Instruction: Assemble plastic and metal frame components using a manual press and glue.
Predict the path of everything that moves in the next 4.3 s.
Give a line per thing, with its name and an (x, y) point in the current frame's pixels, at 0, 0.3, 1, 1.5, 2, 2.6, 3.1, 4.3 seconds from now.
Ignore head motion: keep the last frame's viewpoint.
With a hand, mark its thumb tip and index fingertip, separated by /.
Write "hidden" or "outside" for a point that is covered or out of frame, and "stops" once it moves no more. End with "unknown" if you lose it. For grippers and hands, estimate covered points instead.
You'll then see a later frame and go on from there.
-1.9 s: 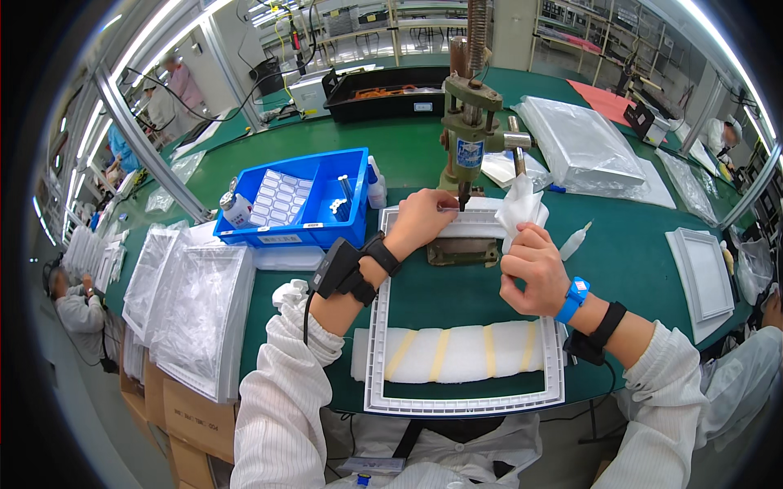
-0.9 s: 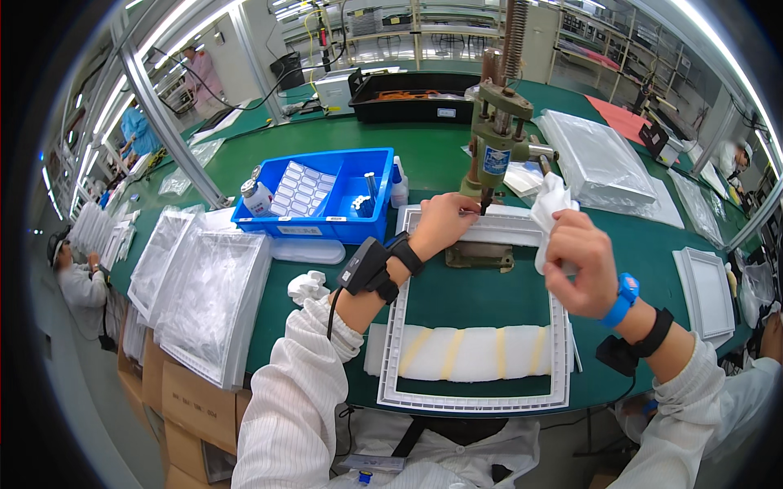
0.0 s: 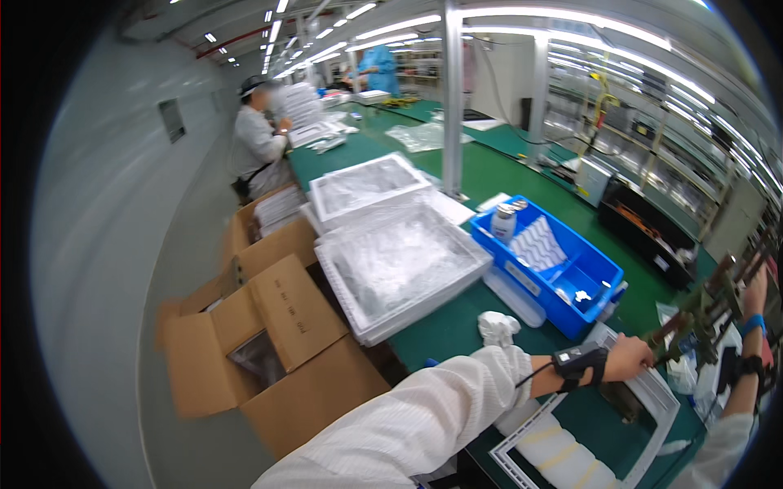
white rectangular plastic frame: (590, 422) (575, 419) (584, 426) (573, 471) (572, 478) (570, 461) (586, 424) (588, 418)
cloth-wrapped press lever: (746, 293) (722, 276) (730, 290) stops
left hand: (640, 366)/(645, 366) (615, 362)/(621, 352) (616, 349)/(615, 343) (592, 398)/(606, 388) (569, 420)/(595, 401) (513, 415)/(547, 390) (516, 386)/(538, 366) (631, 371)/(630, 362)
right hand: (755, 255)/(751, 245) (733, 253)/(733, 248) outside/(626, 483) outside outside (645, 470)/(648, 450) (646, 398)/(642, 381) (739, 245)/(736, 245)

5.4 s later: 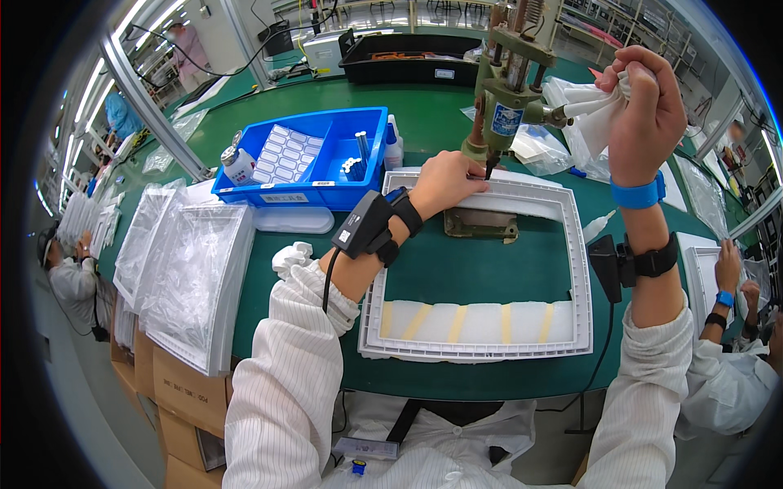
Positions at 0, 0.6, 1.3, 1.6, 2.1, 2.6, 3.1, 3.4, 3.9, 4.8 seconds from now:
white rectangular plastic frame: (477, 263) (479, 265) (477, 263) (477, 263) (480, 259) (484, 259) (486, 265) (479, 263) (480, 259) (472, 334)
cloth-wrapped press lever: (599, 112) (590, 156) (549, 183) (549, 183) (550, 178) (585, 161) (555, 43) (546, 40) stops
small black block: (485, 178) (485, 180) (483, 178) (483, 179) (484, 174) (482, 175) (488, 179) (480, 176) (482, 172) (404, 255)
left hand: (486, 188)/(478, 174) (487, 190)/(479, 177) (485, 190)/(479, 178) (486, 190)/(480, 178) (486, 187)/(477, 174) (487, 187)/(480, 174) (489, 192)/(479, 176) (484, 189)/(476, 175) (483, 181)/(477, 172) (400, 269)/(401, 265)
right hand: (632, 70)/(615, 49) (636, 160)/(620, 149) (532, 252)/(537, 259) (531, 250)/(536, 257) (530, 247)/(534, 253) (604, 201)/(588, 201) (555, 13)/(546, 6) (623, 152)/(613, 144) (575, 325)/(585, 307) (611, 312)/(604, 295)

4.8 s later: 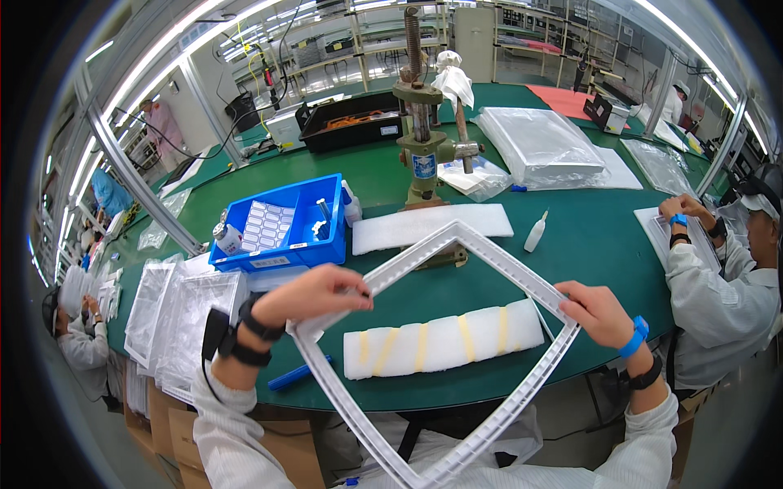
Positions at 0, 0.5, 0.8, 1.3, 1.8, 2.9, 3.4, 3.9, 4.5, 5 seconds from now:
white rectangular plastic frame: (434, 348) (434, 310) (433, 302) (436, 300) (434, 303) stops
cloth-wrapped press lever: (453, 83) (453, 83) (453, 83) (453, 83) (453, 84) (481, 161) (484, 200) (487, 202) (491, 221) (491, 228)
small black block: (367, 295) (354, 340) (356, 329) (388, 249) (414, 215) (427, 212) stops
left hand: (365, 306)/(368, 303) (355, 349)/(355, 344) (359, 338)/(357, 333) (385, 260)/(381, 253) (413, 219)/(410, 215) (427, 218)/(423, 212) (427, 222)/(423, 214) stops
right hand: (562, 302)/(554, 289) (483, 219)/(477, 212) (473, 216)/(468, 210) (487, 96)/(487, 97) (438, 40)/(436, 52) (506, 144)/(499, 145) (489, 246)/(482, 247) (488, 261)/(486, 266) (486, 290)/(495, 286) (482, 290)/(483, 286)

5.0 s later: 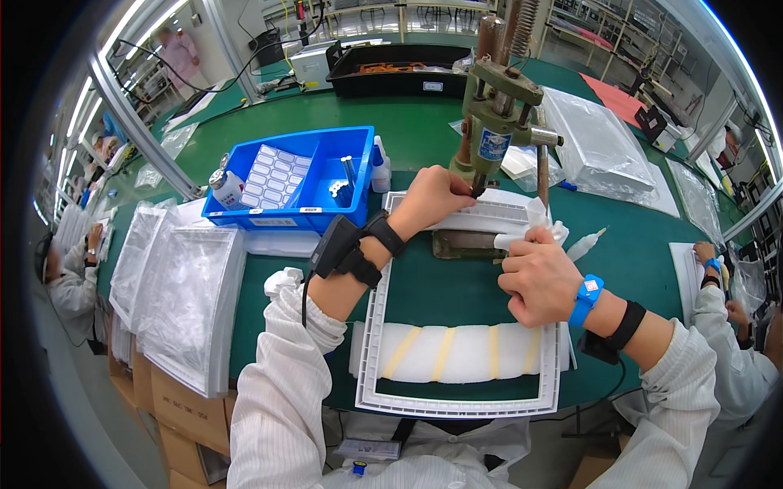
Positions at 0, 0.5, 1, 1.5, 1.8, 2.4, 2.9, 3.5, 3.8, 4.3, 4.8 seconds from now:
cloth-wrapped press lever: (538, 224) (537, 220) (537, 214) (611, 165) (526, 113) (525, 94) (525, 94) hidden hidden hidden hidden
small white glue bottle: (584, 246) (584, 246) (584, 246) (584, 246) (584, 246) (584, 246) (587, 249) (623, 262) (622, 272) (613, 277) (618, 287)
small black block: (473, 196) (475, 192) (477, 190) (471, 188) (464, 196) (331, 231) (335, 256) (326, 257) stops
left hand: (472, 202)/(467, 194) (473, 202)/(468, 192) (476, 200)/(469, 187) (471, 195)/(464, 185) (461, 200)/(457, 194) (333, 240)/(340, 229) (339, 261)/(345, 249) (326, 262)/(335, 248) stops
right hand: (521, 295)/(522, 290) (519, 291)/(521, 284) (519, 290)/(522, 282) (643, 134)/(611, 134) (524, 8)/(517, 7) (632, 249)/(639, 227) (576, 262)/(584, 244) (628, 274)/(610, 266) (623, 283)/(603, 284) (608, 283)/(592, 285) (609, 310)/(601, 295)

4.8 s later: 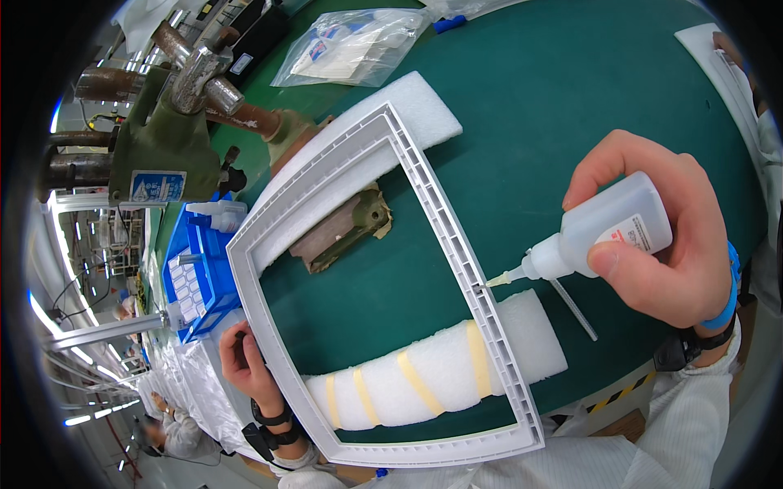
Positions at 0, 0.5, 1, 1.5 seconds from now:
white rectangular plastic frame: (374, 293) (374, 293) (384, 297) (397, 294)
small white glue bottle: (603, 229) (605, 201) (624, 169) (532, 471)
small black block: (240, 336) (239, 333) (250, 325) (263, 315)
left hand: (244, 336)/(242, 322) (244, 334)/(241, 319) (261, 341)/(265, 332) (268, 324)/(274, 318)
right hand: (609, 258)/(587, 211) (605, 219)/(580, 190) (648, 124)/(586, 135) (555, 483)/(566, 415)

